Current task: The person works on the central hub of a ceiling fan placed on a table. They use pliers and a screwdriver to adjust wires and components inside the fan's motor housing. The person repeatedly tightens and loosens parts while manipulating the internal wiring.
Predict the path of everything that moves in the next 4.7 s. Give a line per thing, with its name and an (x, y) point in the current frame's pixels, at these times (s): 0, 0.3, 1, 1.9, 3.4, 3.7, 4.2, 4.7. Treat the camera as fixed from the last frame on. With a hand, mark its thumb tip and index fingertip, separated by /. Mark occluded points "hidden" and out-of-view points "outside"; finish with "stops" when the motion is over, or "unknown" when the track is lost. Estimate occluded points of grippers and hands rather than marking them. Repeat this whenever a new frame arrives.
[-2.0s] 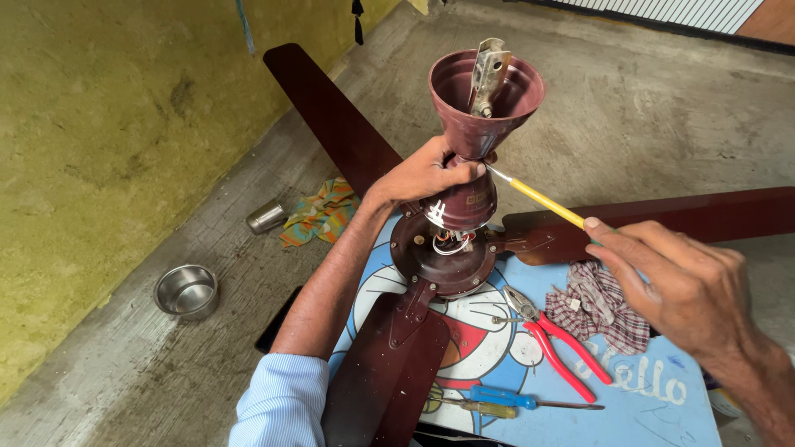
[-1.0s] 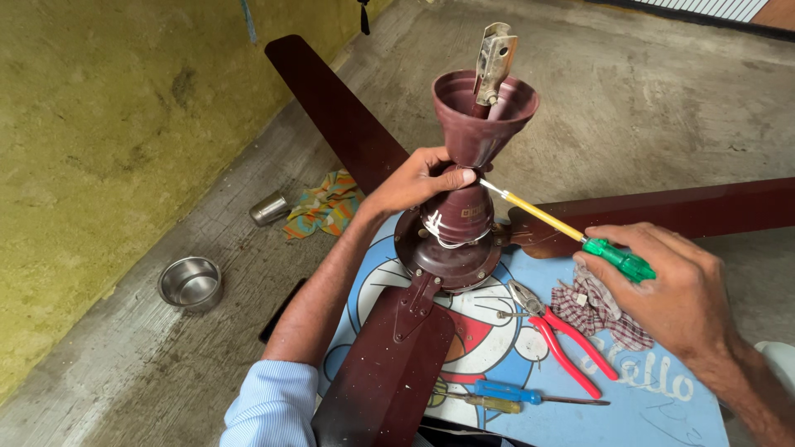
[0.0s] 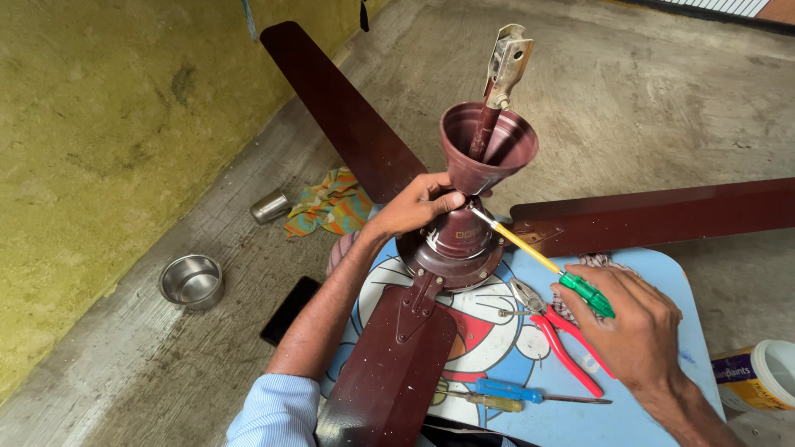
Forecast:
green-handled screwdriver with yellow shaft: (539, 257) (538, 260) (535, 261) (544, 258) (531, 259) (530, 257) (527, 263) (538, 274)
left hand: (464, 200)/(475, 191) (464, 200)/(478, 189) (460, 232)/(472, 189) (468, 237)/(474, 189) stops
right hand: (561, 292)/(571, 269) (557, 291)/(570, 270) (554, 294)/(569, 273) (561, 292)/(574, 268) (546, 293)/(558, 275) (552, 295)/(562, 273) (541, 302)/(551, 274) (559, 282)/(539, 285)

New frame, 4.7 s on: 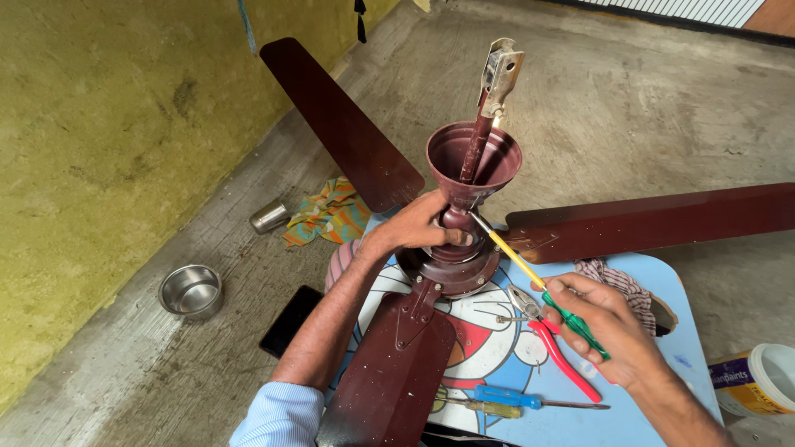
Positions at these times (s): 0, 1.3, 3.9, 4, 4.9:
green-handled screwdriver with yellow shaft: (535, 279) (515, 332) (564, 338) stops
large maroon cone-shaped fan canopy: (472, 163) (473, 131) (452, 104) (448, 101) (485, 108)
left hand: (464, 242)/(473, 197) (460, 190)/(470, 168) (472, 165)/(466, 168) (468, 168)/(466, 168) (458, 155)/(489, 164)
right hand: (556, 287)/(537, 290) (541, 356)/(538, 331) unknown

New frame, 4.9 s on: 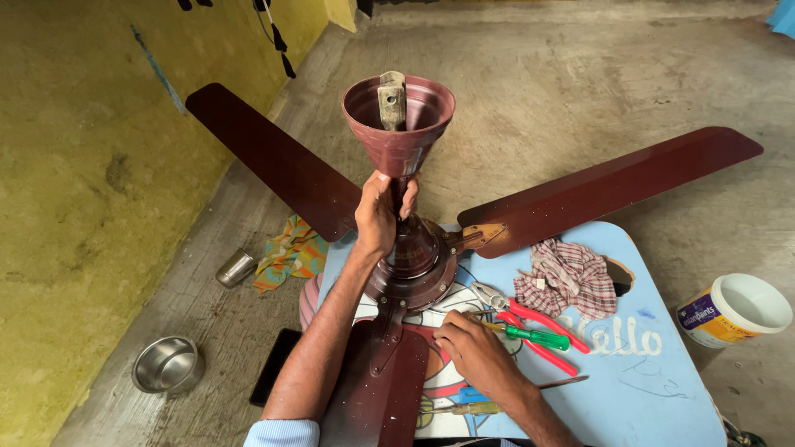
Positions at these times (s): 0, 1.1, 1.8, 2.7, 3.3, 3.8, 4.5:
large maroon cone-shaped fan canopy: (397, 124) (392, 131) (385, 132) (379, 129) (386, 130) (385, 130) (393, 132)
small metal screw: hidden (440, 244) (393, 196) (392, 187) (397, 188) stops
left hand: (382, 173)/(415, 174) (370, 177)/(401, 180) (377, 185)/(398, 168) (382, 183)/(397, 170) (381, 181)/(398, 162) (380, 177)/(400, 164) (377, 182)/(399, 170)
right hand: (438, 341)/(440, 340) (442, 240)/(439, 240) (405, 195)/(404, 186) (409, 191)/(403, 185) (408, 193)/(410, 182) (414, 193)/(421, 179) (414, 200)/(418, 190)

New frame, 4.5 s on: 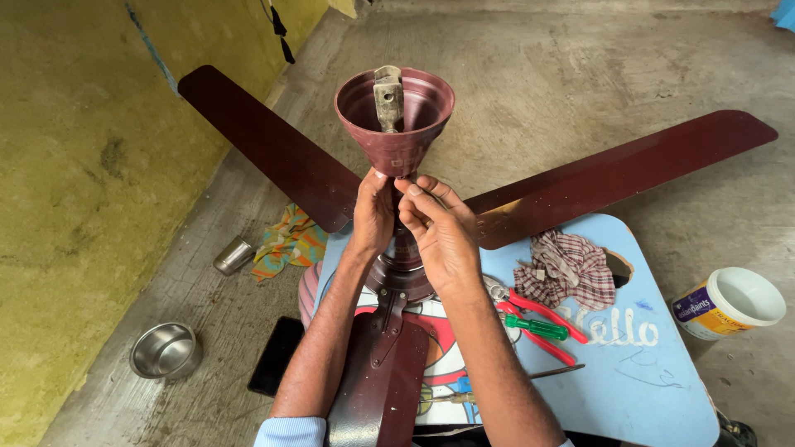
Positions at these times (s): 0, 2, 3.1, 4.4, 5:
large maroon cone-shaped fan canopy: (395, 120) hidden (392, 126) (379, 123) (378, 117)
left hand: (379, 171)/(401, 160) (378, 187)/(399, 214) (377, 175)/(399, 164) (374, 175)/(394, 166) (397, 184)/(401, 161)
right hand: (416, 190)/(420, 180) outside (403, 191)/(410, 182) (431, 189)/(423, 171) (436, 174)/(420, 165)

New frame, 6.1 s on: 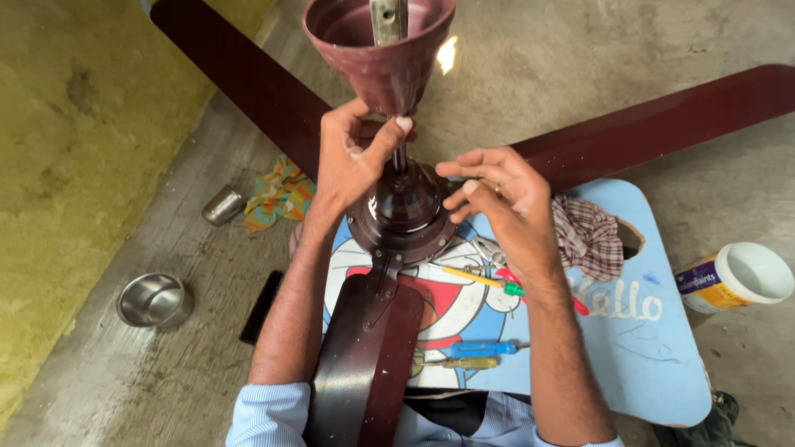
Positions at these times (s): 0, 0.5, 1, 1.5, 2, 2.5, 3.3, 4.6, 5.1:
green-handled screwdriver with yellow shaft: (499, 284) (499, 284) (499, 284) (499, 284) (506, 290) (506, 292) (485, 309) stops
large maroon cone-shaped fan canopy: (384, 47) (378, 57) (369, 55) (383, 55) (379, 47) (376, 53) (390, 46) (402, 42) (399, 43)
right hand: (471, 184)/(462, 163) (446, 296)/(442, 289) (458, 294)/(455, 286) (476, 287)/(476, 270) (476, 292)/(477, 282) (458, 282)/(453, 273) (428, 272)/(440, 269) (423, 126)/(430, 112) (419, 124)/(425, 110)

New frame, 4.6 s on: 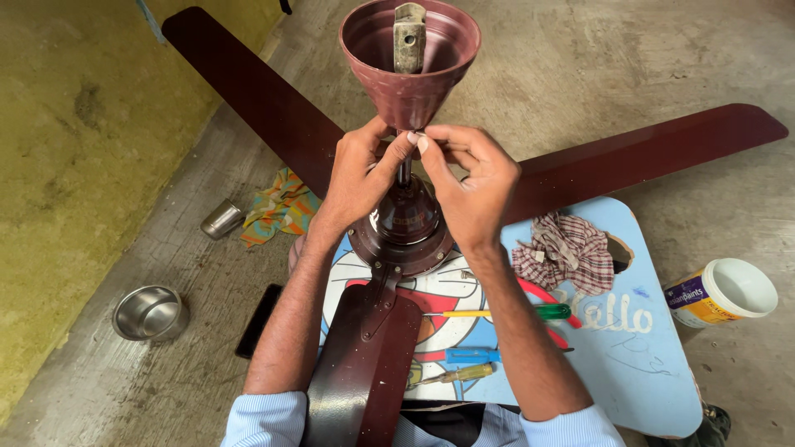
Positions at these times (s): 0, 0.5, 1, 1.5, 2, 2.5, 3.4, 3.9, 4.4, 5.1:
right hand: (428, 143)/(434, 130) (424, 141)/(430, 128) (417, 138)/(425, 129) (420, 136)/(428, 126) (418, 141)/(424, 128) (415, 134)/(429, 136) (412, 137)/(424, 138) (414, 136)/(428, 134) (413, 137)/(425, 130) (420, 139)/(425, 129)

